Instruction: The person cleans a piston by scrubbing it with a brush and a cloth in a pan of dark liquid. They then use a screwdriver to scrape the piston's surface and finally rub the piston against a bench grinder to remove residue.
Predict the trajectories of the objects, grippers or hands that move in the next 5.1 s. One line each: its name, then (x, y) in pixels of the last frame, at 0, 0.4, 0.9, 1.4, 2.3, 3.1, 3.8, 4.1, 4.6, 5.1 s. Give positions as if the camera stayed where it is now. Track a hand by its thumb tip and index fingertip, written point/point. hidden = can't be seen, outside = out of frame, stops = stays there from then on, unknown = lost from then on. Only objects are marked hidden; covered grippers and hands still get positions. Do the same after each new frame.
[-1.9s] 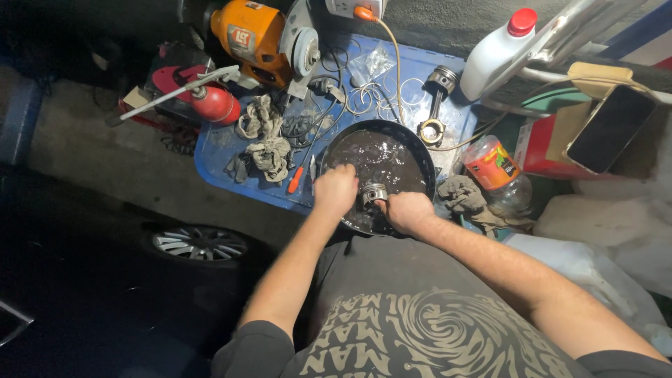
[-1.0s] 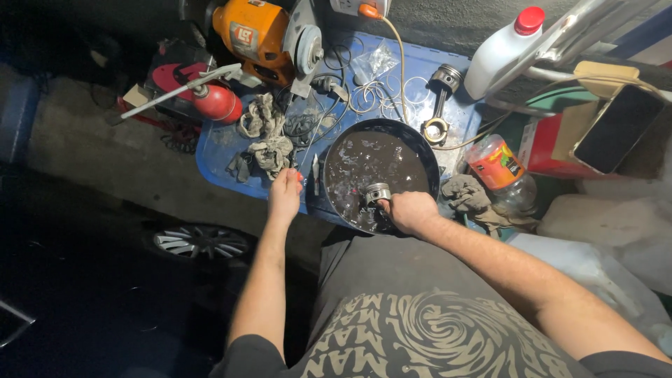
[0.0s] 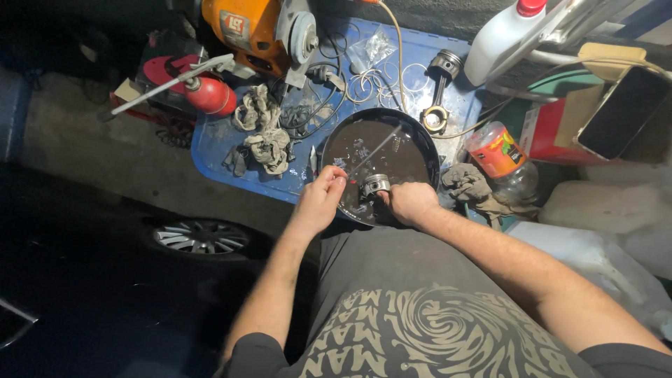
orange-handled screwdriver: (351, 174) (330, 201) (331, 198) (330, 197) (335, 192) (366, 177) (362, 185) stops
left hand: (341, 181)/(345, 177) (320, 209)/(314, 211) (323, 205)/(319, 204) (323, 203)/(319, 202) (325, 196)/(321, 197) (345, 191)/(361, 175) (341, 205)/(362, 187) (338, 205)/(361, 184) (338, 204)/(361, 184) (340, 198)/(363, 183)

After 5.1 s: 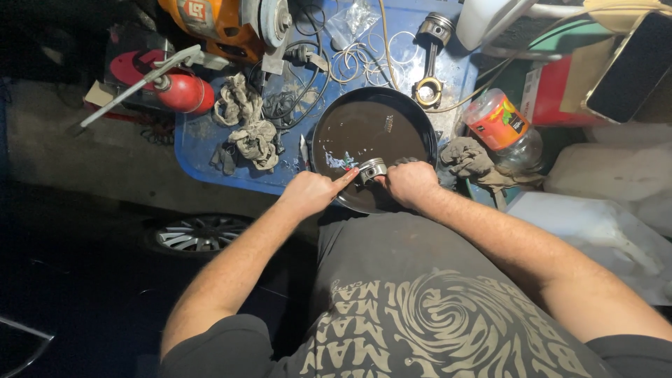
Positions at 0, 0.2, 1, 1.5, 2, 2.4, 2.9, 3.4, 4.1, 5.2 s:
metal piston with connecting rod: (372, 170) (373, 170) (369, 173) (361, 178) (317, 171) (253, 150) (209, 160) (51, 160) (40, 96) (91, 87)
orange-handled screwdriver: (358, 171) (359, 170) (299, 158) (309, 164) stops
red spray gun with long nozzle: (184, 92) (184, 92) (184, 92) (187, 94) (192, 100) (233, 137) (214, 139) (207, 133) stops
left hand: (334, 190)/(356, 171) (335, 187)/(359, 171) (301, 144)/(300, 137) (207, 113)/(178, 92) (176, 90)/(163, 91) (219, 135)/(207, 129) (185, 137)/(187, 133) (82, 166)/(83, 134) (46, 115)/(62, 110) (93, 107)/(95, 125)
right hand: (381, 178)/(398, 179) (383, 178)/(398, 178) (374, 178)/(395, 186) (367, 186)/(386, 195) (319, 182)/(340, 194) (254, 165)/(276, 181) (209, 169)/(225, 176) (80, 179)/(79, 163) (227, 60)/(248, 70) (183, 62)/(208, 75)

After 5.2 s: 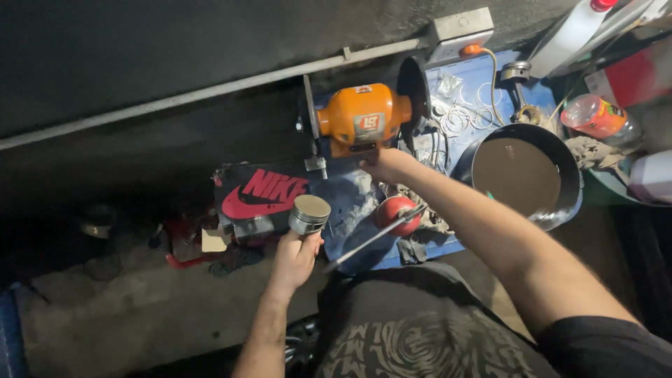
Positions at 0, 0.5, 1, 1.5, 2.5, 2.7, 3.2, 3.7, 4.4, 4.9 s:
metal piston with connecting rod: (309, 215) (313, 215) (331, 212) (315, 213) (314, 210) (314, 210) (316, 211) (307, 217) (308, 199) (320, 184)
grinder power plug with black cord: hidden hidden (430, 130) (465, 108) (453, 66) (454, 64) (453, 62) (457, 57) stops
left hand: (318, 231)/(319, 248) (321, 230)/(319, 250) (342, 229)/(337, 251) (324, 228)/(325, 247) (323, 226)/(319, 240) (323, 225)/(322, 235) (324, 226)/(320, 234) (316, 232)/(314, 240) (317, 213)/(317, 236) (327, 198)/(332, 204)
right hand: (358, 166)/(370, 169) (378, 180)/(385, 184) (417, 128)/(431, 135) (477, 98)/(470, 101) (451, 69)/(452, 82) (452, 67)/(453, 79) (454, 59)/(467, 64) (389, 99)/(372, 122) (369, 121)/(366, 144) (318, 192)/(324, 205)

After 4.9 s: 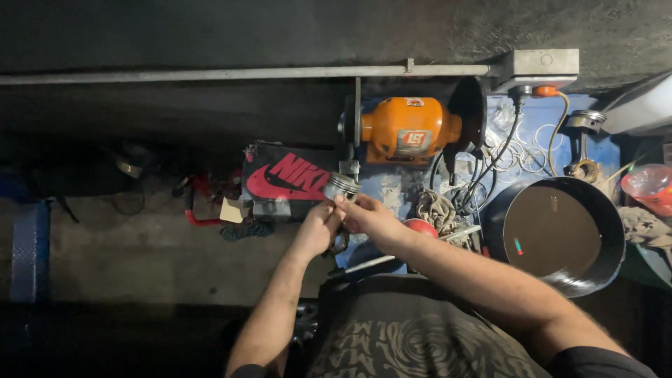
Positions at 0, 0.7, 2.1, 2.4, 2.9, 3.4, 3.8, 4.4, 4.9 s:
metal piston with connecting rod: (341, 190) (342, 175) (343, 162) (346, 161) (364, 171) (378, 219) (364, 208) (340, 173) (336, 164)
left hand: (345, 206)/(348, 213) (340, 200)/(340, 212) (349, 186)/(345, 197) (353, 184)/(351, 196) (359, 199)/(354, 206) (379, 227)/(376, 209) (361, 230)/(362, 211) (332, 175)/(339, 195) (334, 157)/(332, 184)
right hand: (337, 198)/(340, 211) (337, 173)/(337, 194) (339, 158)/(341, 185) (341, 158)/(344, 185) (358, 167)/(362, 192) (380, 237)/(370, 200) (361, 226)/(354, 190) (333, 178)/(330, 186) (332, 175)/(328, 190)

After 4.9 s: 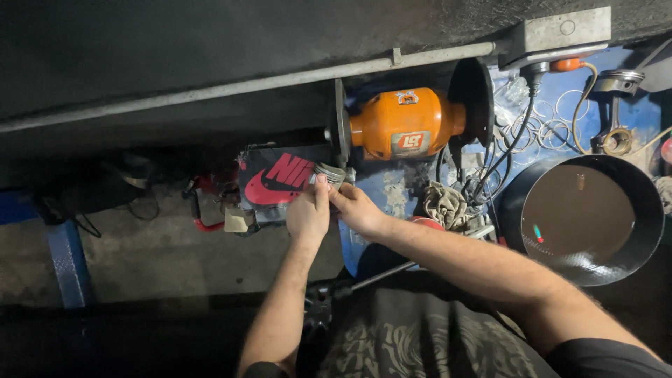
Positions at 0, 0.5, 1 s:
right hand: (326, 187)/(325, 201) (324, 178)/(320, 196) (322, 168)/(313, 191)

